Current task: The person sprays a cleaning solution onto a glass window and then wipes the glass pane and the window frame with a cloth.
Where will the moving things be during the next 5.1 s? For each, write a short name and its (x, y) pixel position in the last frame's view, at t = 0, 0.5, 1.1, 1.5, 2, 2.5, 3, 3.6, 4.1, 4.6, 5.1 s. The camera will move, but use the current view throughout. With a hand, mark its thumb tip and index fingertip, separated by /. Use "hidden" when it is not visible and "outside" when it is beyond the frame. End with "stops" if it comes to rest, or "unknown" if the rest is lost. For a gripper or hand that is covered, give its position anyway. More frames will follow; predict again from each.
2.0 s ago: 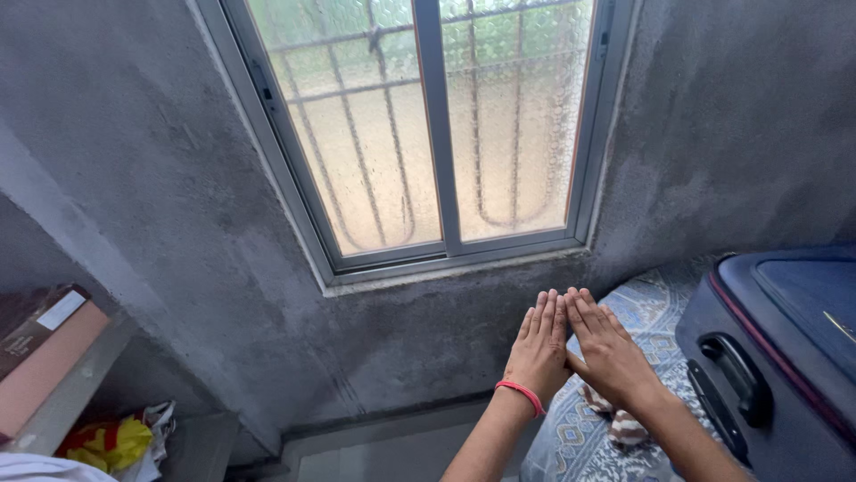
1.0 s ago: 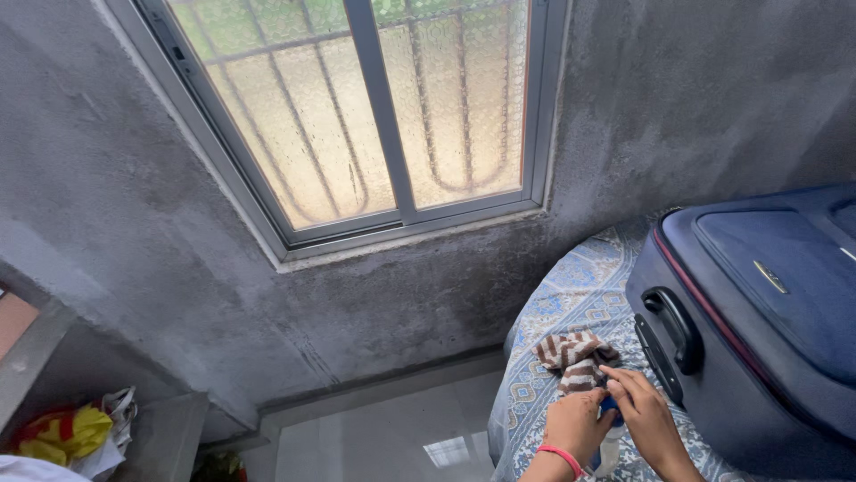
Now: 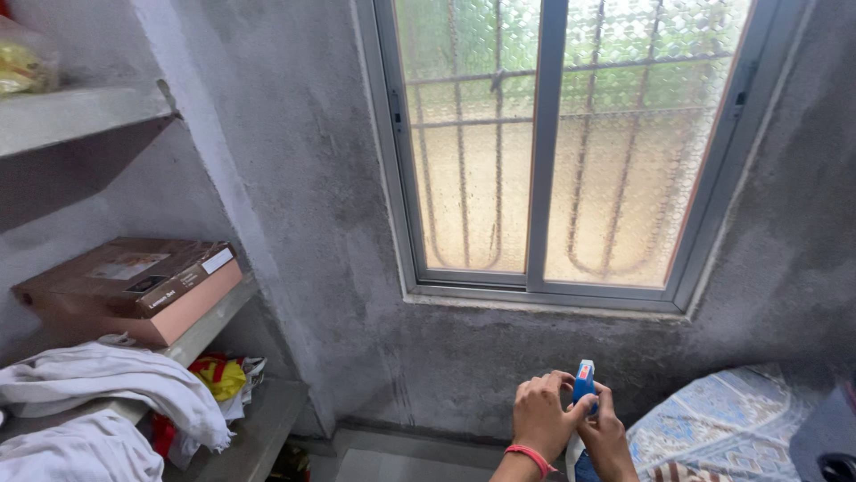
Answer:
clear spray bottle with blue nozzle: (582, 428) (481, 306) (432, 224) (434, 220) (439, 217) (437, 217) (435, 216) (477, 214) (485, 228) (444, 240) (429, 258)
left hand: (594, 399)/(570, 384) (485, 286)/(477, 270) (434, 200)/(433, 193) (437, 199)/(435, 194) (443, 194)/(441, 193) (444, 196)/(438, 194) (443, 193)/(437, 191) (488, 192)/(482, 193) (494, 209)/(486, 212) (451, 222)/(444, 220) (434, 237)/(428, 237)
right hand: (575, 405)/(588, 386) (470, 286)/(480, 274) (426, 206)/(431, 197) (427, 205)/(434, 196) (434, 198)/(438, 196) (431, 200)/(435, 197) (434, 200)/(436, 194) (476, 192)/(480, 195) (485, 211)/(486, 211) (439, 223)/(441, 219) (422, 238)/(425, 235)

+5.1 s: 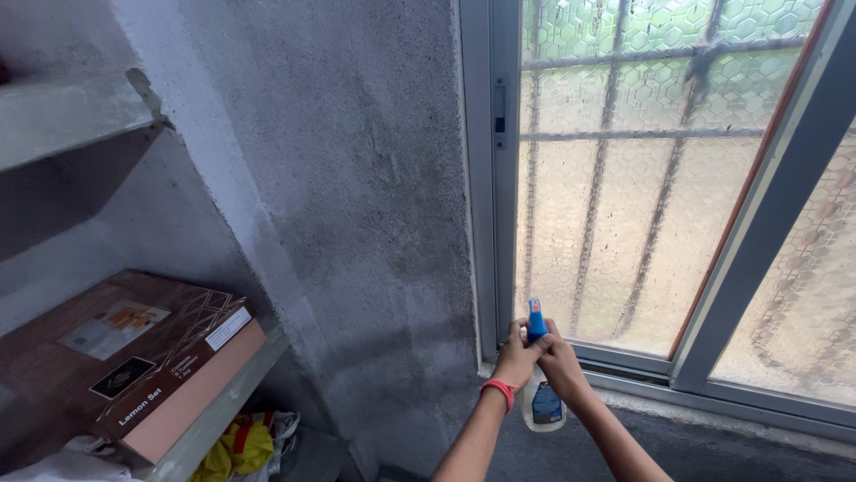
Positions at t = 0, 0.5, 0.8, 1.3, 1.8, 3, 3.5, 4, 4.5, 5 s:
clear spray bottle with blue nozzle: (540, 375) (614, 399) (663, 431) (668, 429) (805, 369) outside outside outside outside outside
left hand: (550, 336)/(534, 323) (636, 366)/(612, 349) (689, 396)/(663, 372) (687, 396)/(656, 365) (845, 329)/(766, 272) outside outside outside outside outside
right hand: (529, 341)/(533, 328) (611, 364)/(616, 354) (663, 390)/(665, 377) (653, 387)/(662, 374) (798, 312)/(816, 287) outside outside outside outside outside

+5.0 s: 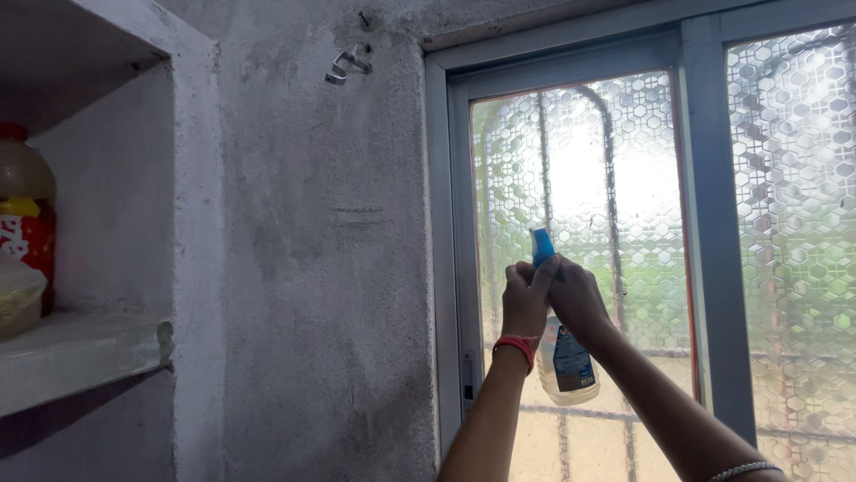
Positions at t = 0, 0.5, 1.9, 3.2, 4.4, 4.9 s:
clear spray bottle with blue nozzle: (562, 331) (599, 366) outside outside outside outside
left hand: (550, 259)/(540, 268) (591, 295)/(577, 303) (598, 439)/(578, 447) outside outside outside
right hand: (541, 272)/(542, 275) (580, 312)/(584, 313) (583, 450)/(580, 452) outside outside outside

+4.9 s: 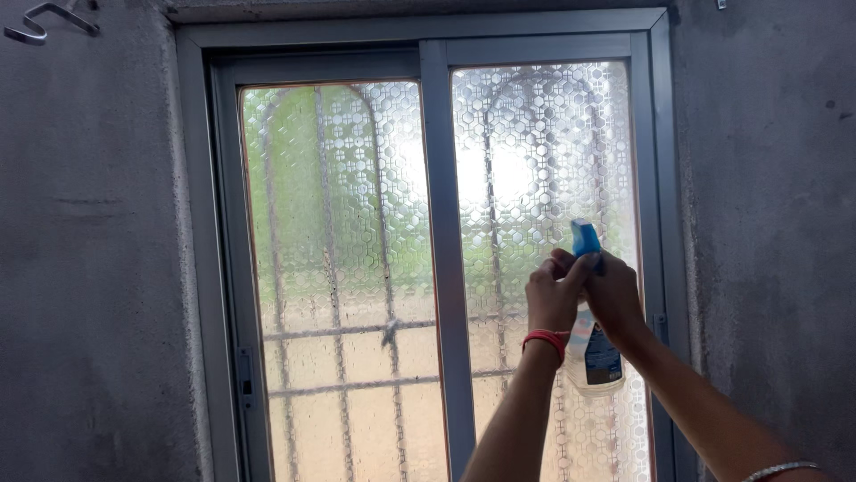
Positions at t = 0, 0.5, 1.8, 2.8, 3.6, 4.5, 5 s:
clear spray bottle with blue nozzle: (591, 319) (534, 405) outside outside outside outside outside
left hand: (591, 256)/(580, 269) (535, 333)/(526, 348) outside outside outside outside outside
right hand: (562, 256)/(566, 271) (517, 332)/(519, 339) outside outside outside outside outside

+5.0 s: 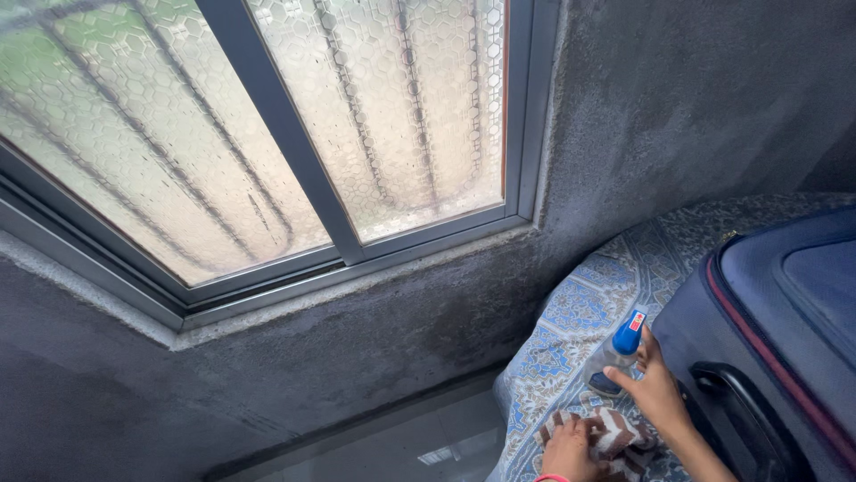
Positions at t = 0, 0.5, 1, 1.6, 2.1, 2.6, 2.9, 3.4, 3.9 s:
clear spray bottle with blue nozzle: (614, 361) (641, 372) (641, 372) hidden hidden hidden hidden hidden hidden
brown and white striped cloth: (609, 442) (601, 441) (496, 376) (180, 171) hidden hidden hidden hidden hidden
left hand: (607, 470)/(597, 427) (587, 437)/(580, 429) (474, 384)/(467, 380) (115, 156)/(144, 153) outside unknown
right hand: (605, 369)/(646, 322) (593, 430)/(614, 411) (510, 345)/(511, 335) (173, 174)/(219, 112) unknown

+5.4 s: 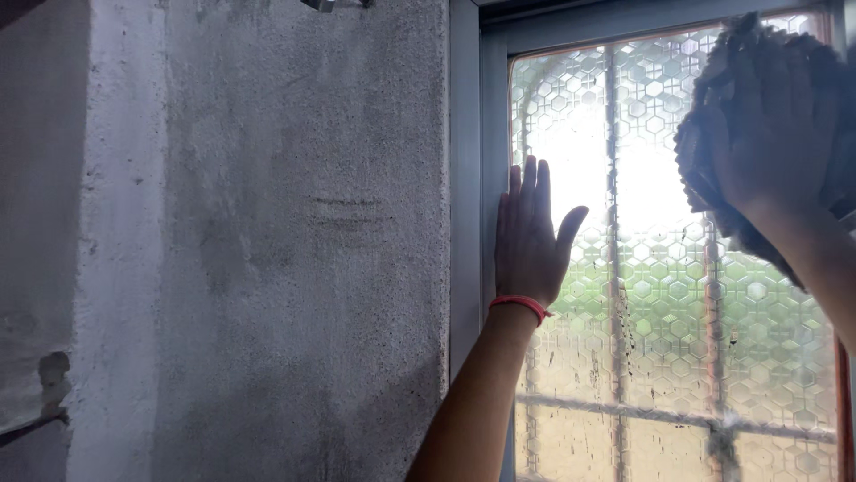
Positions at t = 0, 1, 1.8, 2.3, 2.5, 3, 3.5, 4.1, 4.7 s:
brown and white striped cloth: (765, 145) (564, 270) (713, 292) (709, 217) (694, 243) (702, 187) (743, 127) (794, 123) (575, 93)
left hand: (585, 206)/(538, 159) (561, 224)/(506, 189) (607, 225)/(562, 174) (594, 243)/(570, 189) (598, 243)/(575, 190) (589, 237)/(569, 188) (602, 230)/(578, 180) (599, 239)/(577, 187) (556, 213)/(539, 166)
right hand: (705, 99)/(742, 40) (508, 267)/(517, 217) (642, 260)/(664, 204) (639, 193)/(668, 138) (627, 222)/(630, 169) (647, 151)/(667, 103) (682, 91)/(724, 32) (723, 97)/(760, 34) (527, 90)/(523, 44)

